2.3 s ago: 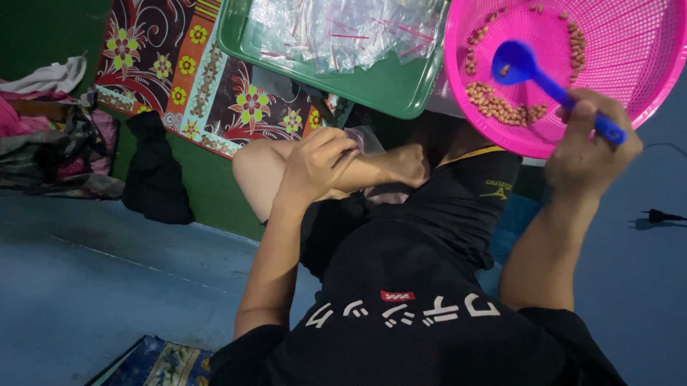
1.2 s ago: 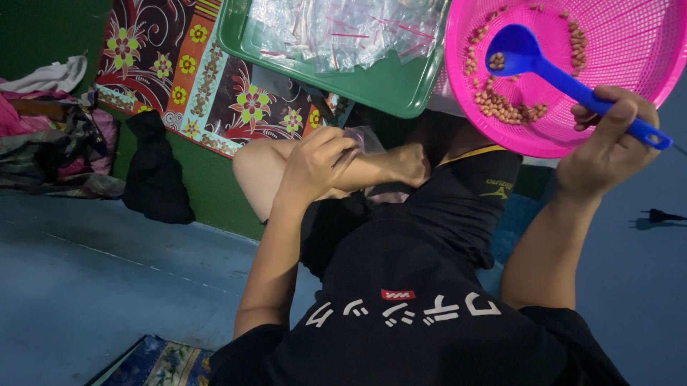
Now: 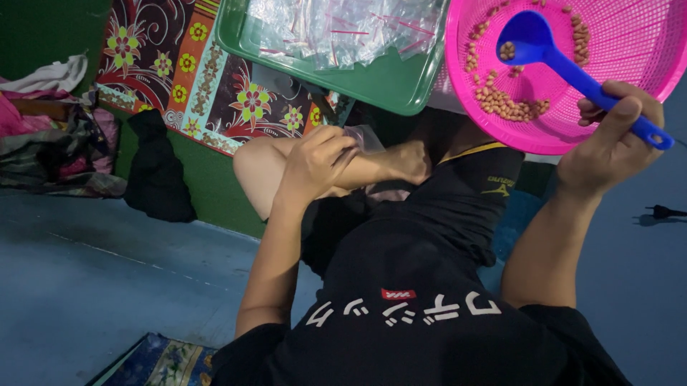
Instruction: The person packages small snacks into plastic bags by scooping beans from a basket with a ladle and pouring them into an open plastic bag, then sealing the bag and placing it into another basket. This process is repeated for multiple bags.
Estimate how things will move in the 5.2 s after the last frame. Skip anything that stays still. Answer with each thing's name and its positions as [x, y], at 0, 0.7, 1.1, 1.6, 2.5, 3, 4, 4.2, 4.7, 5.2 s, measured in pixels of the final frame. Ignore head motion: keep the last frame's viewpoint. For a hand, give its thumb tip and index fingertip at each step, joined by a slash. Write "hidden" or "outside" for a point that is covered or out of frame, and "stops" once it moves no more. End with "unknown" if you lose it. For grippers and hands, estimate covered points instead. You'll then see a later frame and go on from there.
blue plastic ladle: [574, 76] [580, 72] [581, 73] [581, 67] [584, 69] [585, 68] [582, 69] [576, 63] [515, 27] [426, 42]
small clear zip bag: [363, 138] [364, 139] [365, 139] [366, 140] [365, 140] [364, 140] [373, 132] [362, 94] [367, 49] [356, 44]
left hand: [353, 151]/[351, 142] [354, 151]/[353, 142] [356, 149]/[354, 141] [355, 150]/[354, 141] [353, 151]/[354, 143] [353, 151]/[353, 142] [355, 145]/[353, 138] [345, 119]/[337, 110] [349, 70]/[341, 51] [353, 61]/[328, 23]
right hand: [631, 107]/[611, 86] [632, 110]/[615, 86] [633, 111]/[616, 87] [631, 109]/[614, 87] [640, 112]/[621, 88] [643, 112]/[623, 86] [662, 111]/[634, 85] [657, 100]/[627, 76] [599, 51]/[575, 34] [482, 78]/[478, 55]

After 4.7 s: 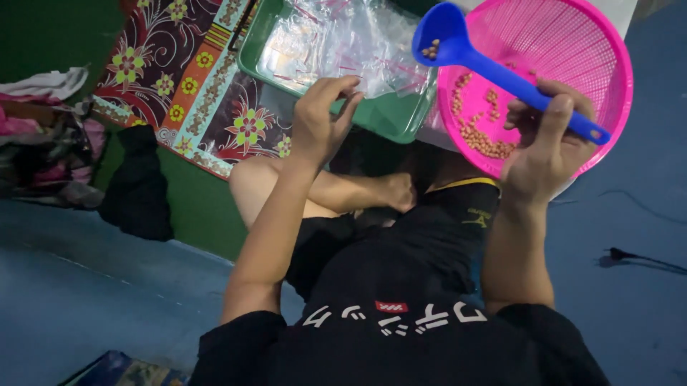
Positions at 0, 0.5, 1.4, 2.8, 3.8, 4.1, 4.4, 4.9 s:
blue plastic ladle: [501, 77] [431, 79] [481, 168] [416, 175] [416, 177] [411, 181] stops
small clear zip bag: [378, 81] [368, 77] [356, 105] [375, 177] stops
left hand: [360, 97]/[356, 80] [361, 91]/[347, 57] [359, 113]/[353, 110] [374, 181]/[366, 180] [375, 186]/[370, 180] [374, 187]/[373, 180] stops
right hand: [565, 101]/[547, 88] [475, 112]/[472, 94] [556, 179]/[510, 171] [389, 183]/[386, 175] stops

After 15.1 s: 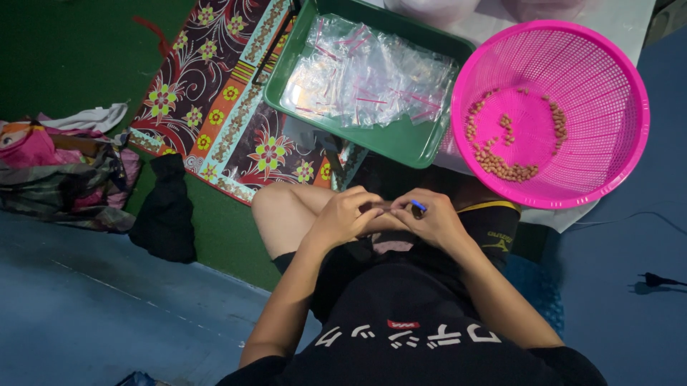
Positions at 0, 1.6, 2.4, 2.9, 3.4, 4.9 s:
blue plastic ladle: [419, 206] hidden [431, 233] [416, 222] [418, 217] [441, 221]
small clear zip bag: hidden hidden hidden [368, 103] [364, 101] [385, 180]
left hand: [378, 212]/[380, 203] [365, 210]/[368, 203] [358, 115]/[357, 85] [354, 111]/[362, 107] [355, 102]/[355, 104] [368, 194]/[370, 186]
right hand: [396, 213]/[394, 208] outside [408, 254]/[401, 235] [397, 242]/[390, 224] [401, 238]/[393, 220] [410, 201]/[425, 195]

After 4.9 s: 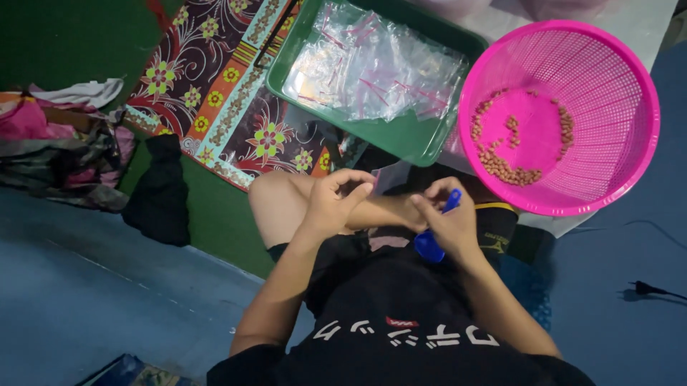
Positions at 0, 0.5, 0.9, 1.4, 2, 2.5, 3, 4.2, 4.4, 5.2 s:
blue plastic ladle: [441, 221] [428, 226] [428, 226] [428, 209] [428, 209] [425, 208] [420, 209] [424, 206] stops
small clear zip bag: [389, 177] [392, 184] [385, 186] [391, 188] [404, 191] [397, 191] [399, 204] [384, 192] [384, 192] [394, 208]
left hand: [371, 190]/[373, 182] [386, 208]/[392, 194] [390, 214]/[395, 197] [388, 210]/[392, 198] [394, 210]/[393, 207] [392, 211]/[390, 209] [385, 214]/[388, 210] [383, 197]/[381, 193] [380, 198]/[379, 193] [380, 211]/[386, 216]
right hand: [412, 200]/[427, 194] [392, 211]/[398, 199] [392, 209]/[398, 204] [399, 210]/[402, 207] [396, 211]/[401, 207] [396, 209]/[401, 207] [399, 214]/[403, 213] [407, 215]/[405, 205] [405, 215]/[407, 195] [408, 211]/[411, 205]

